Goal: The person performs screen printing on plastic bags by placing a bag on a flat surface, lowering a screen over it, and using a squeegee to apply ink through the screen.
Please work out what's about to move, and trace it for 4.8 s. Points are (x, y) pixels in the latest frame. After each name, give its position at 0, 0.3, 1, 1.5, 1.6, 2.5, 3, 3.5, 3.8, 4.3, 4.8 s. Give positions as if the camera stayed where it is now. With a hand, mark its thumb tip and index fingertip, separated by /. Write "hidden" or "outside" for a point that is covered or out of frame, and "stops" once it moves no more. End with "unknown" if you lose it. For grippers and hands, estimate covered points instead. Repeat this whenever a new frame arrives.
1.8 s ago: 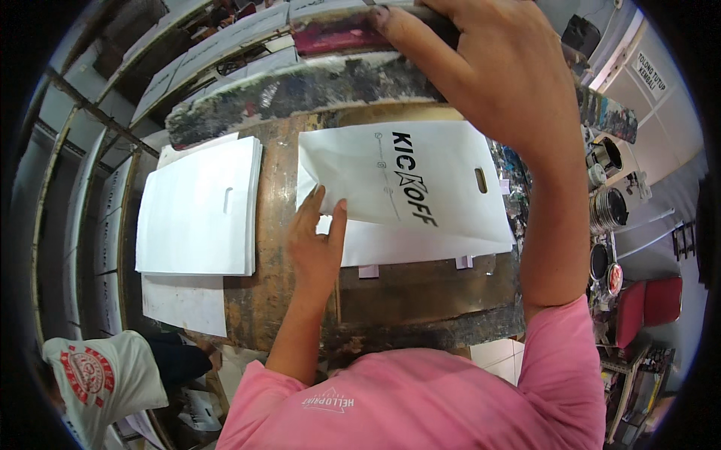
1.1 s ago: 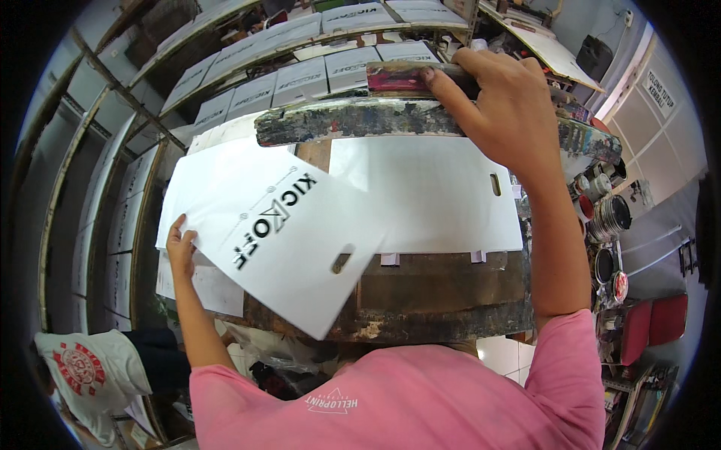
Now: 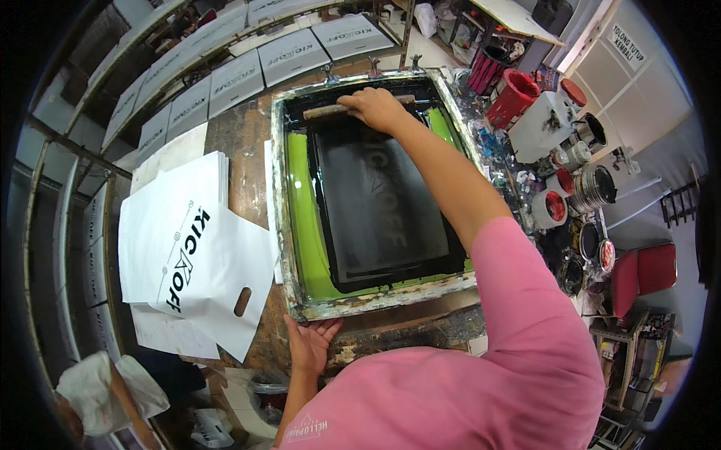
hinged screen printing frame with green mesh: (377, 193) (377, 193) (377, 193) (392, 177) (390, 170) (360, 98) (367, 117) (362, 110) (363, 96) (391, 199) (387, 194)
wooden-handled squeegee: (358, 107) (365, 131) (403, 260) (420, 214) (426, 181) (386, 66) (408, 101) (400, 106) (405, 208) (405, 271) (385, 204)
white plastic bag: (368, 252) (368, 252) (368, 252) (368, 252) (368, 252) (345, 213) (211, 252) (194, 295) stops
left hand: (281, 314)/(312, 299) (280, 316)/(310, 300) (279, 308)/(316, 291) (257, 327)/(286, 272) (311, 284)/(290, 248) (234, 264)/(213, 244) (135, 296)/(123, 281) (381, 304)/(338, 254) (382, 304)/(336, 253) (253, 316)/(304, 290) (271, 326)/(316, 307)
right hand: (348, 114)/(345, 106) (348, 145)/(355, 130) (384, 276)/(394, 255) (380, 232)/(403, 203) (372, 198)/(402, 165) (338, 55)/(416, 78) (356, 94)/(413, 103) (351, 85)/(415, 109) (346, 68)/(408, 80) (386, 288)/(397, 268) (368, 218)/(369, 196)

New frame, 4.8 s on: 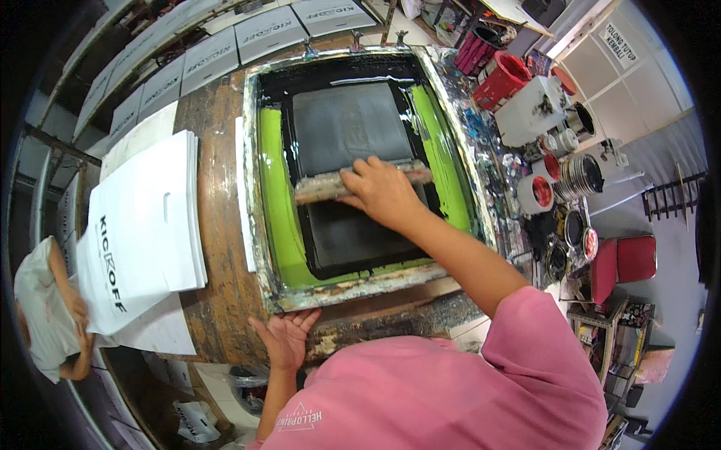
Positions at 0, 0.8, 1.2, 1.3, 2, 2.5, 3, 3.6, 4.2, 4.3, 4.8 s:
hinged screen printing frame with green mesh: (363, 174) (363, 174) (379, 154) (365, 144) (340, 23) (359, 69) (366, 80) (378, 74) (381, 95) (376, 151) (360, 171)
wooden-handled squeegee: (364, 183) (391, 248) (428, 177) (423, 131) (429, 70) (431, 11) (291, 41) (266, 15) (416, 62) (418, 155) (355, 103)
white plastic bag: (361, 214) (361, 214) (361, 214) (361, 214) (366, 167) (231, 232) (172, 267) stops
left hand: (245, 318)/(291, 294) (242, 321)/(288, 288) (214, 350)/(254, 261) (295, 294)/(267, 236) (288, 205)/(263, 184) (156, 295)/(127, 276) (265, 261)/(228, 225) (432, 278)/(418, 222) (388, 301)/(348, 207) (199, 337)/(234, 231) (243, 304)/(287, 283)
right hand: (345, 199)/(346, 175) (368, 263)/(377, 243) (367, 203)/(397, 156) (351, 159)/(391, 97) outside/(423, 2) outside/(421, 16) outside/(414, 46) outside/(462, 53) (331, 60)/(394, 49) (360, 174)/(392, 120) (341, 112)/(337, 98)

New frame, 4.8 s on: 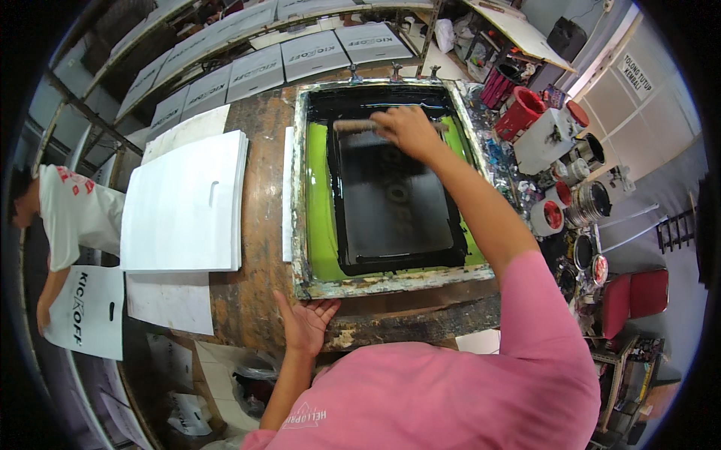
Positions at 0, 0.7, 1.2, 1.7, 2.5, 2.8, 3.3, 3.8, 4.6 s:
hinged screen printing frame with green mesh: (391, 186) (391, 186) (391, 186) (396, 166) (381, 108) (372, 118) (382, 142) (386, 187) (396, 185)
wooden-handled squeegee: (391, 127) (395, 195) (408, 247) (428, 186) (409, 70) (403, 77) (413, 136) (404, 258) (386, 147)
white plastic bag: (395, 197) (395, 197) (395, 197) (395, 197) (381, 185) (292, 224) (189, 221) stops
left hand: (272, 292)/(315, 281) (275, 294)/(311, 283) (271, 291)/(314, 278) (318, 288)/(299, 235) (287, 213)/(272, 193) (190, 249)/(175, 226) (238, 264)/(231, 216) (286, 297)/(326, 284) (273, 314)/(319, 289)
right hand: (379, 134)/(375, 121) (377, 207)/(387, 194) (387, 260)/(400, 242) (392, 194)/(419, 170) (390, 52)/(440, 75) (395, 79)/(426, 63) (399, 154)/(424, 87) (390, 273)/(392, 251) (365, 154)/(376, 145)

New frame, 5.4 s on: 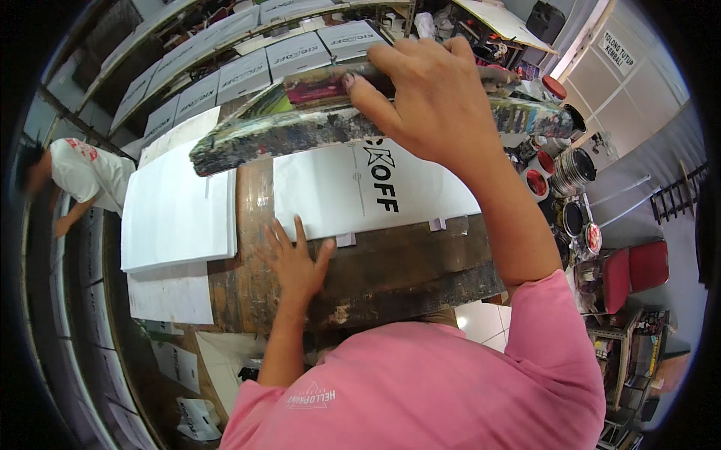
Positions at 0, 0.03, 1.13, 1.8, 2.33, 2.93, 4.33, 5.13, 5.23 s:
hinged screen printing frame with green mesh: (377, 115) (377, 110) (346, 84) (345, 125) (374, 164) (374, 164) (374, 164) (381, 150) (386, 134)
wooden-handled squeegee: (400, 83) (399, 76) (371, 39) (384, 115) (377, 112) (377, 143) (361, 91) (407, 182) (410, 126)
white plastic bag: (372, 186) (372, 186) (273, 208) (187, 217) (187, 217) (187, 217) (187, 217) hidden hidden
left hand: (331, 245)/(295, 219) (334, 248)/(297, 221) (188, 242)/(168, 225) (277, 240)/(281, 188) (288, 277)/(324, 264) (281, 294)/(320, 273) (268, 302)/(311, 277) (239, 271)/(288, 235) (243, 248)/(290, 198)
right hand: (357, 87)/(387, 72) (359, 80)/(390, 67) (353, 42)/(385, 28) (372, 127)/(380, 75) (369, 120)/(362, 109) (360, 155)/(369, 142) (342, 99)/(350, 91) (375, 193)/(390, 171) (373, 137)/(392, 120)

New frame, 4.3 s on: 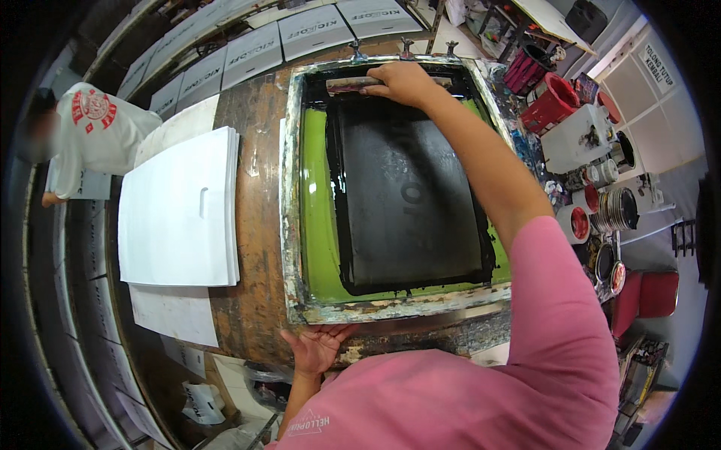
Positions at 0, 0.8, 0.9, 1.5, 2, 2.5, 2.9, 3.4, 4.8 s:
hinged screen printing frame with green mesh: (400, 189) (422, 208) (435, 194) (417, 84) (401, 62) (417, 90) (384, 42) hidden (407, 176)
wooden-handled squeegee: (389, 84) (452, 260) (480, 207) (485, 19) (473, 1) (487, 60) (431, 5) hidden (441, 266)
white plastic bag: (386, 343) (386, 343) (386, 343) (386, 343) (325, 211) (189, 241) stops
left hand: (274, 333)/(322, 311) (239, 329)/(295, 299) (241, 325)/(295, 263) (354, 266)/(308, 238) (210, 259)/(186, 236) (166, 266)/(151, 245) (584, 427)/(591, 417) (542, 422)/(545, 411) (241, 328)/(306, 290)
right hand: (365, 94)/(375, 83) (409, 271)/(432, 244) (422, 223)/(454, 191) outside/(510, 53) outside/(500, 37) (440, 46)/(477, 37) (413, 26)/outside unknown

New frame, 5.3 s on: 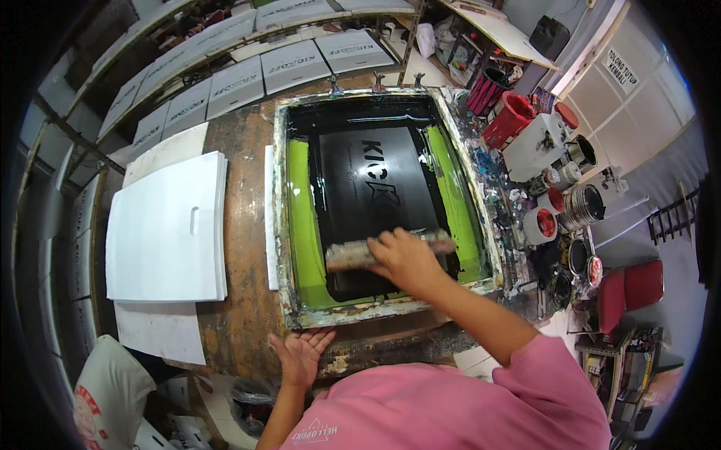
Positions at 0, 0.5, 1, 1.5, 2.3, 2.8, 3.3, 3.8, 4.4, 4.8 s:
hinged screen printing frame with green mesh: (381, 202) (381, 202) (381, 202) (389, 150) (376, 101) (397, 127) (381, 199) stops
wooden-handled squeegee: (390, 250) (365, 128) (408, 282) (437, 135) (421, 46) (445, 92) (415, 250) (363, 119) (391, 237) (401, 269)
white plastic bag: (358, 229) (358, 229) (358, 229) (358, 229) (359, 200) (218, 250) (142, 430) stops
left hand: (264, 333)/(310, 320) (252, 346)/(302, 322) (249, 337)/(300, 320) (332, 291)/(290, 259) (253, 249)/(235, 228) (129, 288)/(114, 268) (230, 332)/(281, 287) (266, 326)/(304, 313) (265, 323)/(306, 308) (265, 320)/(303, 302)
right hand: (376, 267)/(373, 242) (341, 141)/(352, 131) (384, 296)/(395, 277) (382, 148)/(422, 131) (379, 38)/(423, 46) (384, 90)/(430, 88) (397, 257)/(389, 218) (349, 127)/(348, 118) (370, 253)/(374, 233) (376, 285)/(393, 268)

